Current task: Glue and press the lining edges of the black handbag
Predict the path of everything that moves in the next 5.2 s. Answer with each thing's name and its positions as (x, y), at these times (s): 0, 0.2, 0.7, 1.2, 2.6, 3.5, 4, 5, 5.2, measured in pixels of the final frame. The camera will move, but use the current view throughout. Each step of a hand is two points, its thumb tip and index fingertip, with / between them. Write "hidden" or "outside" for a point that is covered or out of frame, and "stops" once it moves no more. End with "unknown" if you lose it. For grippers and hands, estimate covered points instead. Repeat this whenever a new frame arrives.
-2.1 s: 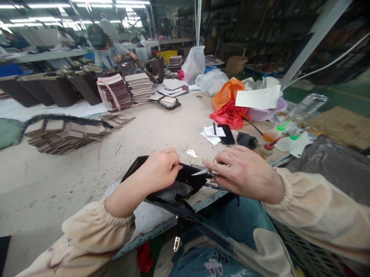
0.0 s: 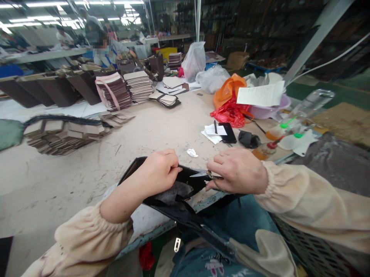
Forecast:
black handbag: (173, 195) (173, 194) (173, 195) (173, 195) (174, 195) (175, 196) (177, 191) (184, 192) (180, 198)
metal scissors: (210, 175) (210, 174) (214, 179) (211, 176) (209, 173) (227, 155) (231, 157) stops
left hand: (179, 168)/(174, 174) (179, 168)/(174, 174) (179, 168)/(174, 174) (178, 168)/(174, 174) (179, 168)/(173, 174) (179, 168)/(175, 175) (179, 164)/(175, 170) (180, 159)/(178, 160) (181, 167)/(181, 162)
right hand: (206, 183)/(215, 171) (205, 184)/(215, 171) (206, 194)/(218, 179) (205, 191)/(213, 172) (204, 187)/(213, 171) (224, 159)/(225, 157) (205, 162)/(195, 164) (205, 170)/(196, 162) (202, 171)/(194, 167)

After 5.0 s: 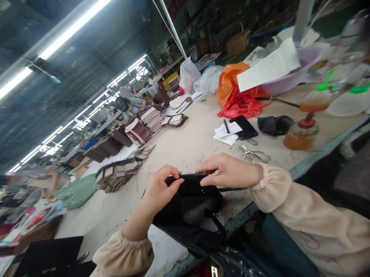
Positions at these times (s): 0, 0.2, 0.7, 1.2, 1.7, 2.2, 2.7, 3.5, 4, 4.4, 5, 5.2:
black handbag: (188, 214) (185, 221) (186, 218) (187, 217) (188, 215) stops
left hand: (180, 179)/(178, 181) (182, 188)/(182, 182) (202, 176)/(197, 182) (199, 178)/(197, 184) (202, 178)/(196, 182) (198, 179)/(198, 181) (203, 178)/(197, 182) (199, 181)/(197, 183) (201, 180)/(197, 184) (196, 183)/(198, 183) stops
right hand: (203, 186)/(197, 178) (203, 187)/(196, 184) (200, 183)/(203, 185) (200, 185)/(203, 187) (202, 183)/(203, 186) (200, 184)/(203, 186) (202, 185)/(202, 187) stops

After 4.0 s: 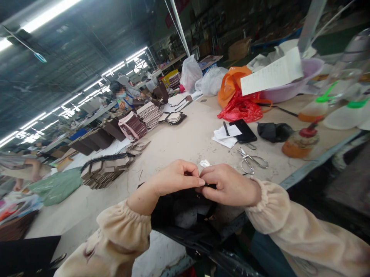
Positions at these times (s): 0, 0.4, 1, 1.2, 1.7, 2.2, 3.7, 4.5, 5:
black handbag: (186, 219) (186, 218) (186, 219) (186, 219) (186, 219) (186, 220) (186, 220) (182, 216) (179, 222)
left hand: (203, 184)/(197, 187) (197, 186)/(198, 186) (196, 185)/(198, 187) (195, 184)/(199, 187) (200, 185)/(197, 188) (201, 187)/(196, 190) (196, 188)/(199, 190) (190, 183)/(202, 182) (188, 182)/(190, 185)

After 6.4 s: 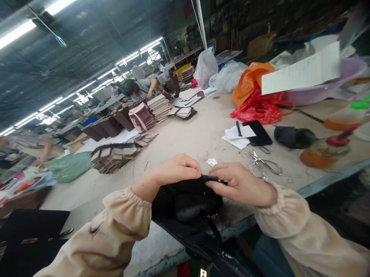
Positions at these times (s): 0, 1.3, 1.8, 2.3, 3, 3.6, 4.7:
black handbag: (187, 215) (188, 214) (187, 213) (190, 213) (186, 219) (183, 220) (175, 206)
left hand: (201, 177)/(200, 184) (206, 170)/(203, 174) (202, 175)/(200, 175) (199, 161)/(198, 168) (189, 165)/(189, 170) (176, 178)/(183, 168) (167, 174)/(164, 178)
right hand: (210, 183)/(213, 189) (210, 180)/(212, 185) (209, 180)/(212, 185) (208, 178)/(212, 181) (209, 180)/(214, 182) (212, 177)/(217, 183) (200, 171)/(201, 171)

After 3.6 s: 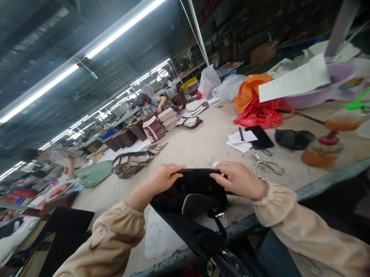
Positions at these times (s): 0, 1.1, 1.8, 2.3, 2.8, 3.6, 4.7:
black handbag: (190, 209) (183, 198) (184, 194) (181, 198) (181, 199) (185, 195) (189, 252)
left hand: (183, 175)/(188, 167) (176, 173)/(174, 177) (177, 167)/(172, 174) (176, 169)/(174, 174) (176, 171)/(174, 177) (177, 166)/(175, 172) (172, 208)/(168, 222)
right hand: (213, 174)/(217, 180) (202, 169)/(203, 170) (200, 162)/(205, 167) (192, 168)/(193, 160) (191, 166)/(196, 169) (192, 163)/(198, 165) (201, 208)/(209, 211)

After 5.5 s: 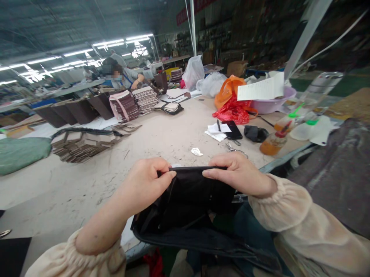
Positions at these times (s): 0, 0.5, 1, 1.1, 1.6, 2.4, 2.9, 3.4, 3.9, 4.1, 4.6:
black handbag: (186, 209) (185, 207) (185, 204) (185, 204) (186, 203) (189, 201) (195, 197) (200, 197) (201, 198) (200, 198) (194, 202)
left hand: (173, 172)/(167, 183) (173, 170)/(169, 180) (174, 170)/(167, 180) (174, 169)/(167, 180) (174, 169)/(167, 180) (171, 171)/(166, 179) (195, 160)/(197, 161) (192, 161)/(198, 163) (197, 163)/(200, 163) (199, 162)/(202, 160) (200, 164)/(203, 167)
right hand: (203, 172)/(215, 180) (205, 174)/(204, 172) (205, 170)/(207, 174) (207, 169)/(208, 174) (207, 166)/(213, 174) (207, 164)/(204, 161) (207, 163)/(204, 157) (212, 165)/(208, 153) (216, 161)/(212, 161) (214, 162)/(211, 161) (211, 165)/(209, 169)

